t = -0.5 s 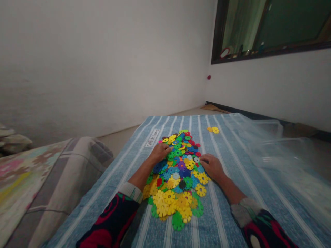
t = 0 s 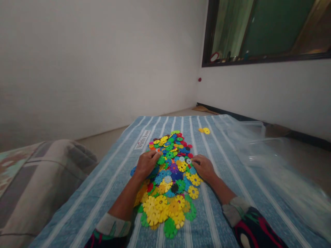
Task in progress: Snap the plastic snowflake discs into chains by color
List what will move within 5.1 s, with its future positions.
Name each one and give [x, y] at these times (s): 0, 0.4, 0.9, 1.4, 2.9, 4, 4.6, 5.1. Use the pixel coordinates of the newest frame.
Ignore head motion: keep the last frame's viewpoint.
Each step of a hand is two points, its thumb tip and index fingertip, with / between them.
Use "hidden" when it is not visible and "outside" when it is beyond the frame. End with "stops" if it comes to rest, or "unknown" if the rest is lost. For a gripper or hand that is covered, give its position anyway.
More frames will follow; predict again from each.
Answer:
small green snowflake discs: hidden [164, 161] [176, 166] [179, 170] [186, 163] [188, 161] [186, 163] [184, 163]
left hand: [161, 153]/[155, 162] [163, 151]/[160, 161] [174, 157]/[171, 167] [176, 162]/[178, 166] [172, 159]/[173, 157] [177, 156]/[176, 154] [184, 163]/[184, 161] [183, 165]/[183, 162]
right hand: [194, 162]/[191, 164] [190, 163]/[187, 166] [180, 171]/[179, 162] [177, 174]/[175, 165] [183, 167]/[185, 161] [185, 165]/[186, 156] [181, 168]/[183, 157] [180, 169]/[182, 161]

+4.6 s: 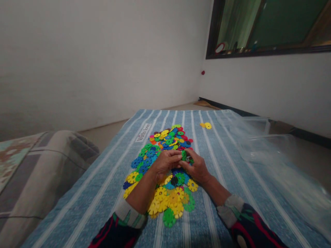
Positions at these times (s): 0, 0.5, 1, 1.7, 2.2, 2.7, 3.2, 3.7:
small green snowflake discs: [186, 156] [184, 157] [186, 156] [191, 153] [186, 154] [182, 158] [182, 156] [178, 155]
left hand: [184, 157]/[184, 155] [182, 159]/[182, 156] [173, 152]/[173, 154] [180, 185]/[181, 177] [180, 160]/[179, 156] [181, 159]/[180, 155] [180, 156]/[179, 151] [177, 153]/[178, 154]
right hand: [181, 162]/[183, 151] [180, 162]/[182, 155] [182, 160]/[185, 153] [187, 156]/[190, 152] [183, 158]/[185, 153] [177, 164]/[179, 155] [179, 161]/[181, 154] [176, 162]/[176, 153]

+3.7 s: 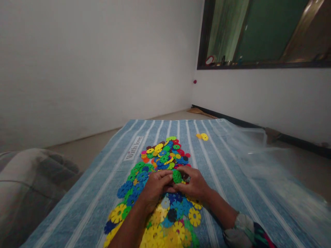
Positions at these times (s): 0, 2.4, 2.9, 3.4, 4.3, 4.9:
small green snowflake discs: [177, 177] [191, 134] hidden hidden [195, 136] [195, 136]
right hand: [175, 186]/[175, 174] [192, 136]/[192, 133] unknown

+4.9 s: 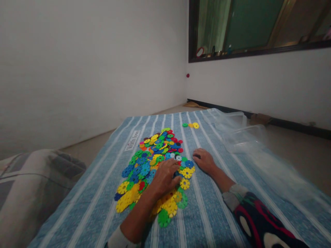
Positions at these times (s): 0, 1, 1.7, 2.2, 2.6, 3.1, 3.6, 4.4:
left hand: [179, 178]/[181, 171] [179, 174]/[179, 173] [182, 174]/[182, 170] stops

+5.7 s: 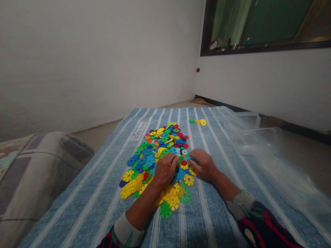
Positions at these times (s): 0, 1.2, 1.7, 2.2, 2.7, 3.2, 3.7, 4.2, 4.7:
green snowflake discs: [184, 158] [187, 156] [184, 157] [184, 160] [188, 140] [190, 121] stops
left hand: [178, 157]/[178, 164] [166, 154]/[167, 157] [175, 154]/[178, 159] [181, 159]/[185, 162] [166, 153]/[169, 151] [161, 155]/[162, 150] [162, 158]/[163, 153] [162, 157]/[163, 153] [155, 151]/[157, 152]
right hand: [189, 160]/[188, 159] [191, 159]/[188, 159] [189, 159]/[185, 160] [187, 161]/[183, 159] [190, 140]/[190, 142] [193, 122]/[192, 122] [193, 121]/[192, 121] [197, 119]/[196, 120] [194, 145]/[192, 147]

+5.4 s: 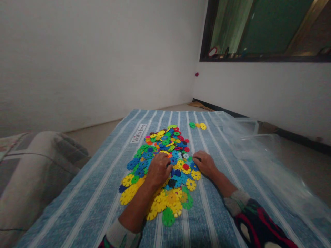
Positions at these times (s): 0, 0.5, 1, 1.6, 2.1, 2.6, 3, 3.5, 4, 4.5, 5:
left hand: [171, 165]/[171, 168] [172, 166]/[170, 167] [173, 166]/[171, 167] [170, 164]/[169, 166] [180, 169]/[185, 166] [180, 170]/[181, 174] [180, 169]/[179, 174] [179, 168]/[178, 172] [162, 157]/[164, 158] [166, 164]/[167, 164] [171, 168]/[171, 166]

